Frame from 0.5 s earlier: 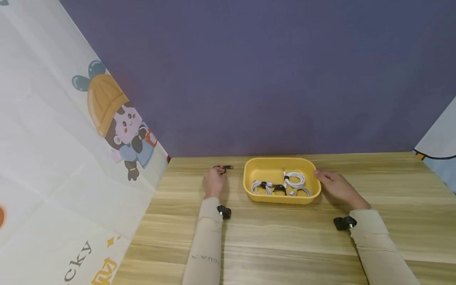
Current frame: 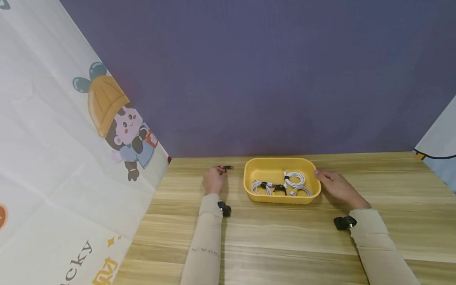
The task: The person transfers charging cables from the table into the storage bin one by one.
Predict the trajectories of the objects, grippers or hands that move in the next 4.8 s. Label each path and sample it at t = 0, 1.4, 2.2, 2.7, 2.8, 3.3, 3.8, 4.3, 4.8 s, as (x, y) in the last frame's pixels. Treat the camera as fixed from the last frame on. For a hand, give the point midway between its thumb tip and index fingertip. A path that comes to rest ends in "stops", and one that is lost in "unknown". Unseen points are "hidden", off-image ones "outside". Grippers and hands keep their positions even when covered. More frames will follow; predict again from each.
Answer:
black charging cable with red tie: (223, 169) (224, 171) (226, 170) (226, 165) (227, 165) (231, 160) (234, 159) (241, 159) (245, 160)
left hand: (226, 173) (227, 177) (229, 176) (228, 172) (229, 171) (233, 166) (236, 165) (242, 165) (246, 165)

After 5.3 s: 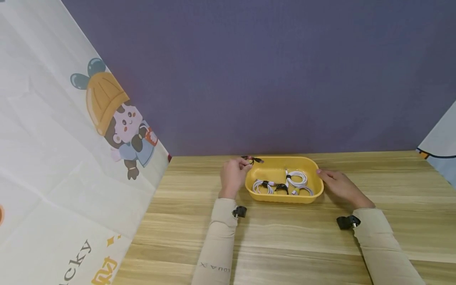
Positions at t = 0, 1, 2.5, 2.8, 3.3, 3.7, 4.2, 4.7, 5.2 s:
black charging cable with red tie: (252, 160) (258, 162) (267, 167) (269, 168) (270, 168) (269, 169) (271, 170) (273, 171) hidden
left hand: (253, 166) (259, 168) (269, 173) (270, 173) stops

